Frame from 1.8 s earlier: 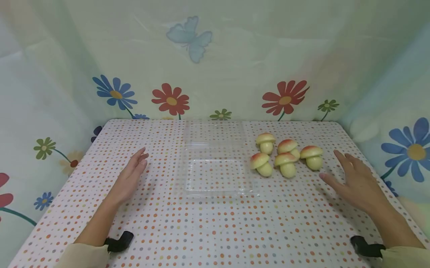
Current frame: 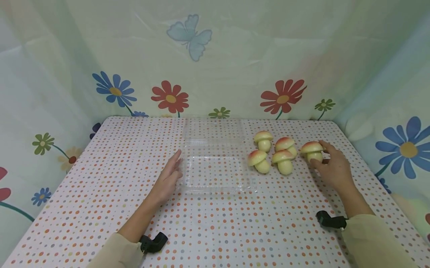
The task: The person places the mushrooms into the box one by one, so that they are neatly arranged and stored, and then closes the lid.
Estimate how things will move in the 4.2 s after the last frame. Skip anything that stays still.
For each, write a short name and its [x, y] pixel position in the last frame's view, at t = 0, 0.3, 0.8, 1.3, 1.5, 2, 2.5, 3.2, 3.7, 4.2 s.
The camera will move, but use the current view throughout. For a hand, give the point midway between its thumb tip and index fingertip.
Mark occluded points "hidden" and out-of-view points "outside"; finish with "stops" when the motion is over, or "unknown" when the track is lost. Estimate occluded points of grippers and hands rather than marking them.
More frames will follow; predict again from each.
red-capped cream toy mushroom: [312, 152] [321, 144] [309, 133] [272, 131] [257, 132] [217, 142] [198, 155] [195, 158] stops
right hand: [327, 150] [335, 143] [321, 133] [285, 132] [269, 133] [229, 142] [209, 155] [205, 156] [208, 154] [231, 146]

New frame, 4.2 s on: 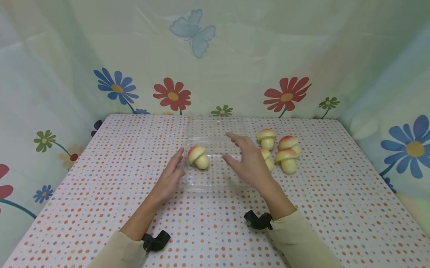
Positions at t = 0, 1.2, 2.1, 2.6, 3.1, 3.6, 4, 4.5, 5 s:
red-capped cream toy mushroom: [265, 159] [262, 158] [265, 141] [246, 137] [225, 146] [218, 152] [216, 156] stops
right hand: [234, 145] [271, 154] [275, 140] [255, 137] [233, 144] [226, 150] stops

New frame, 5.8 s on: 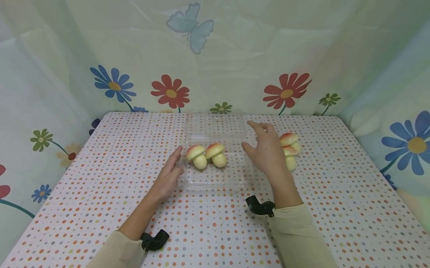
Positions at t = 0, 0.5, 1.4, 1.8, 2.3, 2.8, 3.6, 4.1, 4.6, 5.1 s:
red-capped cream toy mushroom: [290, 159] [287, 158] [284, 157] [284, 156] [283, 147] [279, 133] [250, 136] [240, 142] [237, 149] [235, 153]
red-capped cream toy mushroom: [291, 142] [291, 142] [291, 142] [292, 138] hidden hidden [304, 141] stops
right hand: [256, 133] [281, 136] [294, 152] [294, 152] [294, 143] [290, 130] [261, 134] [250, 141] [245, 146] [243, 151]

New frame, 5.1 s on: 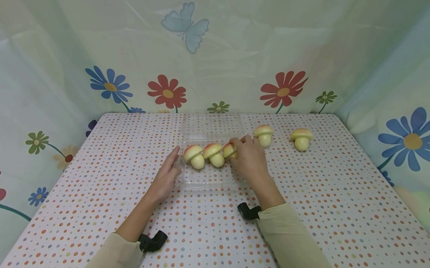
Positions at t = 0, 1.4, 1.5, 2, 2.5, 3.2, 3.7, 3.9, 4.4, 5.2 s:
red-capped cream toy mushroom: [263, 136] [263, 136] [263, 136] [263, 136] [264, 135] [265, 136] [265, 132] [264, 128] [254, 122] [216, 144]
right hand: [241, 150] [257, 129] [262, 127] [275, 131] [274, 136] [277, 135] [278, 131] [276, 128] [266, 123] [228, 145]

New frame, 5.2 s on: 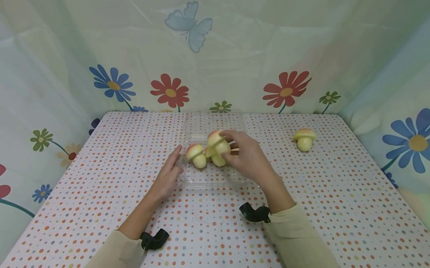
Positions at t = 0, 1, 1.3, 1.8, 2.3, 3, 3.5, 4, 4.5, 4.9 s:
red-capped cream toy mushroom: [218, 143] [208, 166] [209, 170] stops
right hand: [230, 145] [218, 165] [218, 169] [221, 170] [222, 171] [219, 169] [219, 168] [223, 164] [236, 143] [265, 124]

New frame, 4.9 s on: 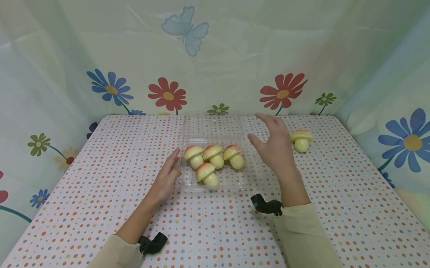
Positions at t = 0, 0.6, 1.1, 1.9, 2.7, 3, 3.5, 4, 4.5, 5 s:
red-capped cream toy mushroom: [302, 141] [302, 141] [301, 139] [300, 140] [288, 130] [281, 125] [254, 132] [240, 141] [231, 159] [229, 169]
right hand: [262, 125] [304, 123] [312, 134] [313, 138] [304, 126] [295, 123] [267, 131] [252, 140] [240, 157] [238, 170]

